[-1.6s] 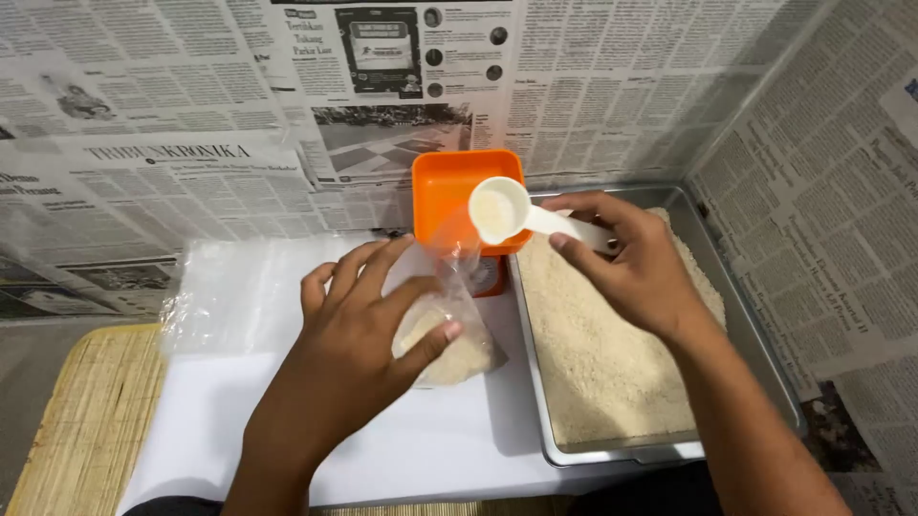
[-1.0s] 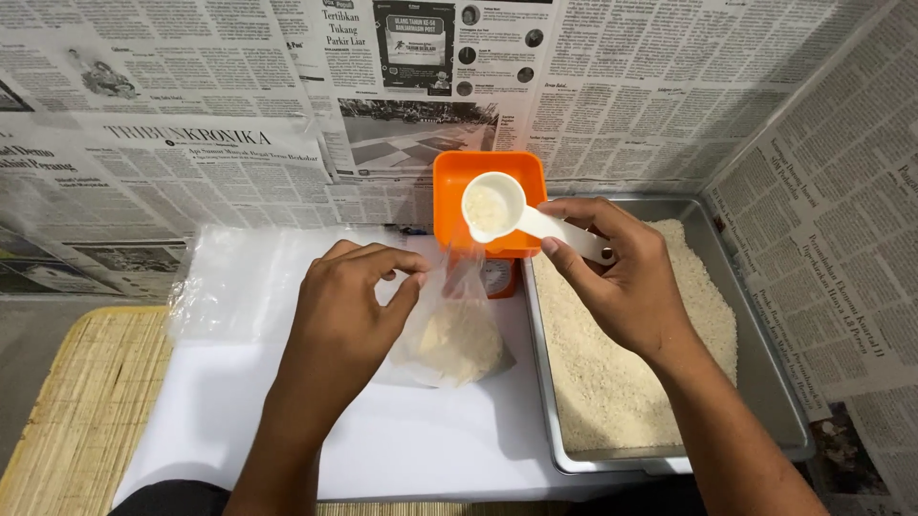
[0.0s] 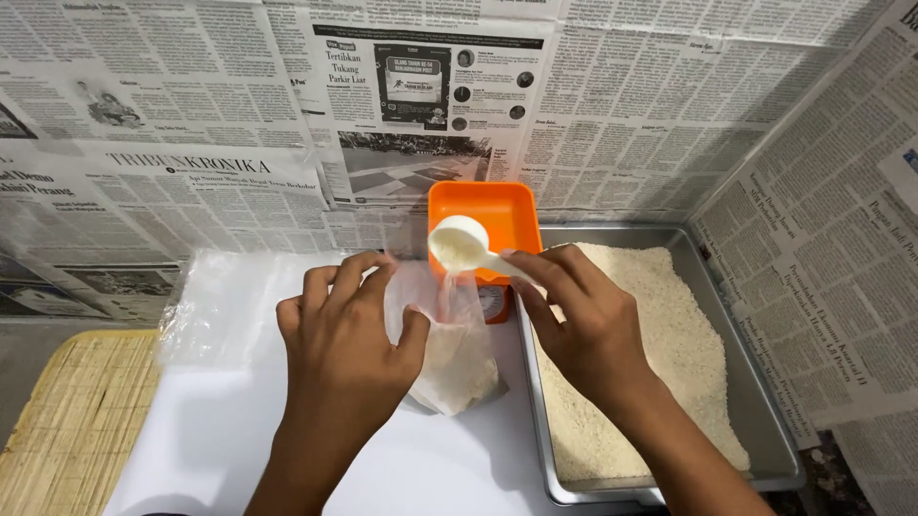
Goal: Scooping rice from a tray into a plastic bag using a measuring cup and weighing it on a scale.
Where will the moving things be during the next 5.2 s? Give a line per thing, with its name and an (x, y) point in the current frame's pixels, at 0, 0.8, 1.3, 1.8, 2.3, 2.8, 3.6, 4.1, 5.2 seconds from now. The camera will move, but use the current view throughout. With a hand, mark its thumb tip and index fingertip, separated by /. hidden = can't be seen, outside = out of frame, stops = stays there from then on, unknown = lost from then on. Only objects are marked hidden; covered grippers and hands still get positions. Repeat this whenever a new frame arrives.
white plastic measuring scoop: (480, 255) (624, 260) (674, 305) (649, 306) (579, 242) (475, 252) (454, 257) (644, 252) (640, 285)
clear plastic bag with rice: (446, 344) (473, 336) (473, 336) (473, 336) (473, 336) (445, 340) (448, 341) (449, 331) (449, 331)
left hand: (413, 318)/(392, 284) (489, 350)/(484, 332) (564, 412)/(549, 348) (563, 424)/(556, 363) (471, 355)/(489, 332) (409, 316)/(395, 278) (415, 315)/(392, 267) (577, 426)/(572, 370) (578, 422)/(557, 361)
right hand: (525, 287)/(514, 257) (653, 283)/(644, 256) (698, 318)/(683, 299) (672, 326)/(662, 306) (616, 281)/(603, 237) (523, 290)/(499, 253) (508, 294)/(483, 272) (665, 273)/(663, 246) (677, 306)/(673, 280)

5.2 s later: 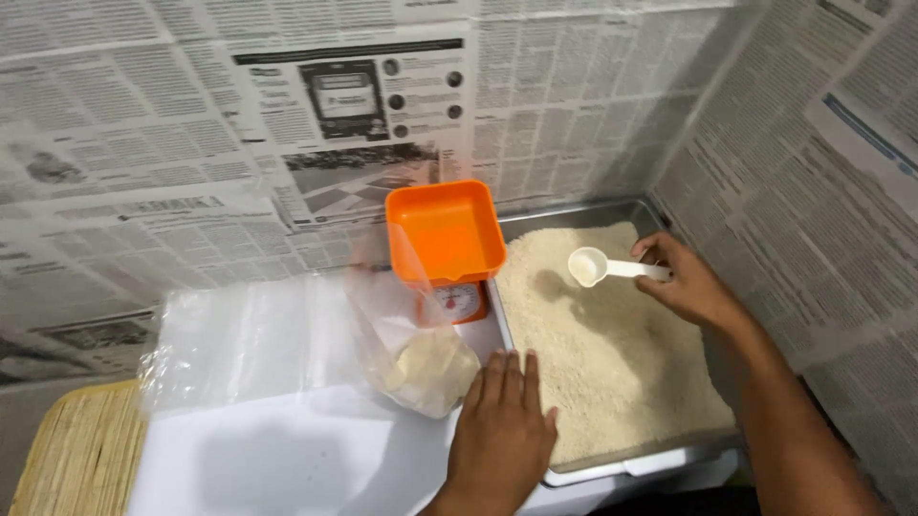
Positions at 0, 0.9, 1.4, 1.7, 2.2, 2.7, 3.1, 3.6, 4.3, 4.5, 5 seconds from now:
white plastic measuring scoop: (605, 267) (402, 256) (406, 276) (532, 224) (596, 295) (557, 309) (560, 269) (605, 253) (514, 256) (541, 253) (596, 254)
left hand: (554, 413)/(527, 355) (357, 338)/(336, 300) (363, 339)/(334, 295) (404, 363)/(376, 287) (536, 417)/(526, 356) (537, 418)/(529, 352) (537, 419)/(533, 354) (541, 417)/(542, 374) (539, 418)/(541, 381) (542, 419)/(541, 381) (539, 421)/(543, 388)
right hand: (642, 283)/(635, 258) (467, 295)/(435, 253) (468, 275)/(456, 270) (586, 250)/(584, 233) (637, 305)/(628, 291) (579, 311)/(582, 301) (586, 276)/(590, 274) (621, 265)/(635, 267) (536, 263)/(537, 266) (564, 258)/(569, 259) (619, 263)/(625, 272)

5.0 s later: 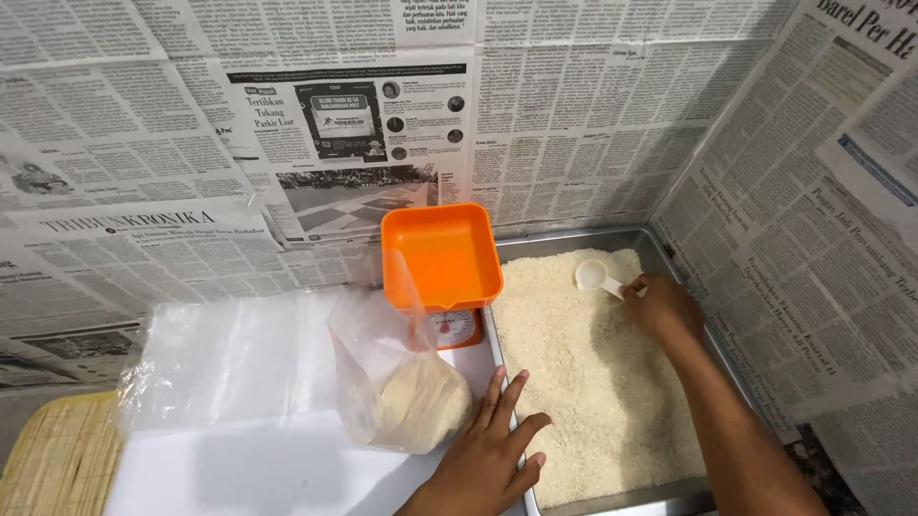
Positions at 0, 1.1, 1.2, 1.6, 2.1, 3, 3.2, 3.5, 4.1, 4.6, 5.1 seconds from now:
white plastic measuring scoop: (602, 281) (569, 313) (554, 329) (610, 301) (587, 318) (447, 283) (422, 293) (406, 301) (479, 253) (621, 315) (600, 333)
clear plastic bag with rice: (400, 373) (400, 373) (400, 373) (400, 373) (400, 373) (404, 394) (406, 390) (403, 391) (403, 383) stops
left hand: (540, 459)/(545, 423) (541, 460)/(545, 426) (542, 462)/(546, 426) (535, 451)/(526, 380) (539, 453)/(517, 378) (372, 368)/(365, 321) (371, 367)/(355, 319) (366, 369)/(341, 310) (403, 389)/(341, 303) (558, 484)/(564, 427) (533, 446)/(510, 384)
right hand: (626, 291)/(631, 300) (592, 331)/(597, 349) (585, 340)/(585, 363) (644, 307)/(637, 310) (624, 320)/(610, 317) (493, 305)/(478, 284) (465, 321)/(451, 301) (459, 334)/(442, 303) (526, 287)/(522, 255) (641, 334)/(642, 309) (616, 353)/(612, 327)

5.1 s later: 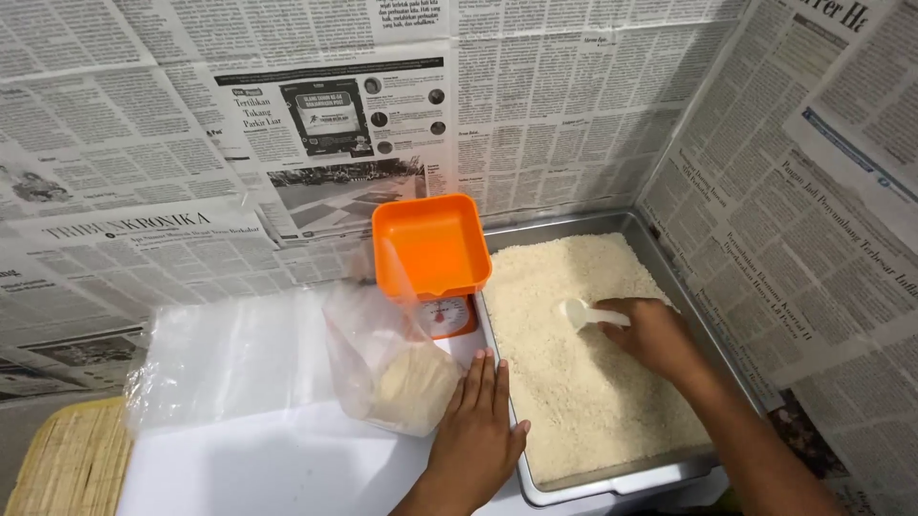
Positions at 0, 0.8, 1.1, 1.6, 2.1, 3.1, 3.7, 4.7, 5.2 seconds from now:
white plastic measuring scoop: (588, 314) (595, 243) (516, 224) (396, 279) (385, 280) (375, 290) (610, 293) (599, 264) (477, 245)
left hand: (527, 425)/(502, 367) (545, 447)/(539, 397) (390, 400)/(391, 353) (339, 351)/(322, 315) (336, 358)/(313, 314) (338, 364)/(318, 291) (532, 435)/(527, 381) (513, 439)/(522, 394) (335, 343)/(347, 308)
right hand: (604, 332)/(600, 307) (620, 273)/(616, 247) (557, 257)/(539, 225) (450, 314)/(424, 275) (453, 314)/(414, 281) (455, 327)/(411, 303) (632, 304)/(623, 285) (618, 284)/(621, 261) (507, 266)/(497, 235)

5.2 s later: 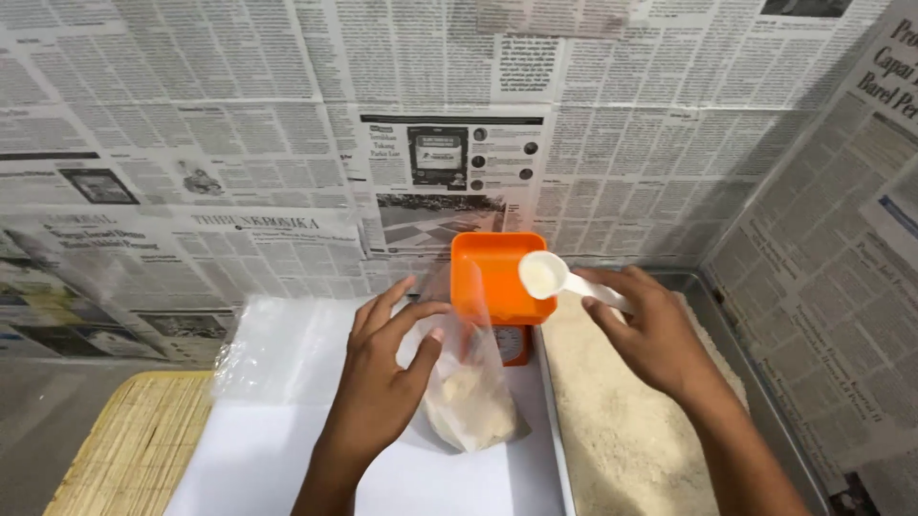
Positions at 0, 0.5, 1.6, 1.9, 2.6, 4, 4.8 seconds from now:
white plastic measuring scoop: (564, 281) (475, 287) (572, 268) (661, 312) (636, 359) (475, 299) (535, 276)
left hand: (437, 343)/(449, 315) (433, 344)/(418, 300) (462, 378)/(452, 310) (625, 505)/(629, 424) (589, 470)/(576, 399) (456, 375)/(415, 316) (467, 385)/(445, 301)
right hand: (591, 304)/(583, 276) (519, 322)/(502, 284) (615, 291)/(602, 265) (692, 332)/(686, 306) (663, 383)/(644, 352) (515, 329)/(496, 300) (564, 309)/(566, 283)

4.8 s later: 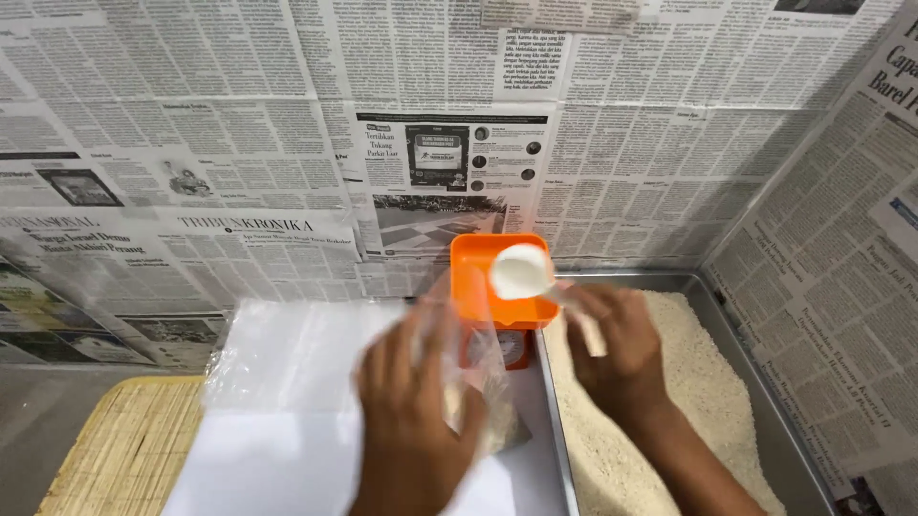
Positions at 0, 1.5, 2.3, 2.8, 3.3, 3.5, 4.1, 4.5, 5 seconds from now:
white plastic measuring scoop: (541, 281) (648, 334) (512, 286) (483, 294) (467, 301) (494, 296) (658, 341) (651, 351) (638, 352)
left hand: (473, 395)/(450, 309) (587, 466)/(580, 402) (467, 363)/(436, 310) (473, 362)/(423, 312) (460, 357)/(422, 306) (468, 366)/(428, 311) (613, 484)/(597, 408) (602, 469)/(579, 397) (600, 469)/(579, 395)
right hand: (571, 314)/(573, 287) (681, 361)/(663, 330) (545, 322)/(538, 282) (522, 329)/(502, 296) (517, 326)/(504, 309) (541, 317)/(531, 301) (687, 356)/(674, 333) (679, 359)/(663, 340) (662, 367)/(653, 347)

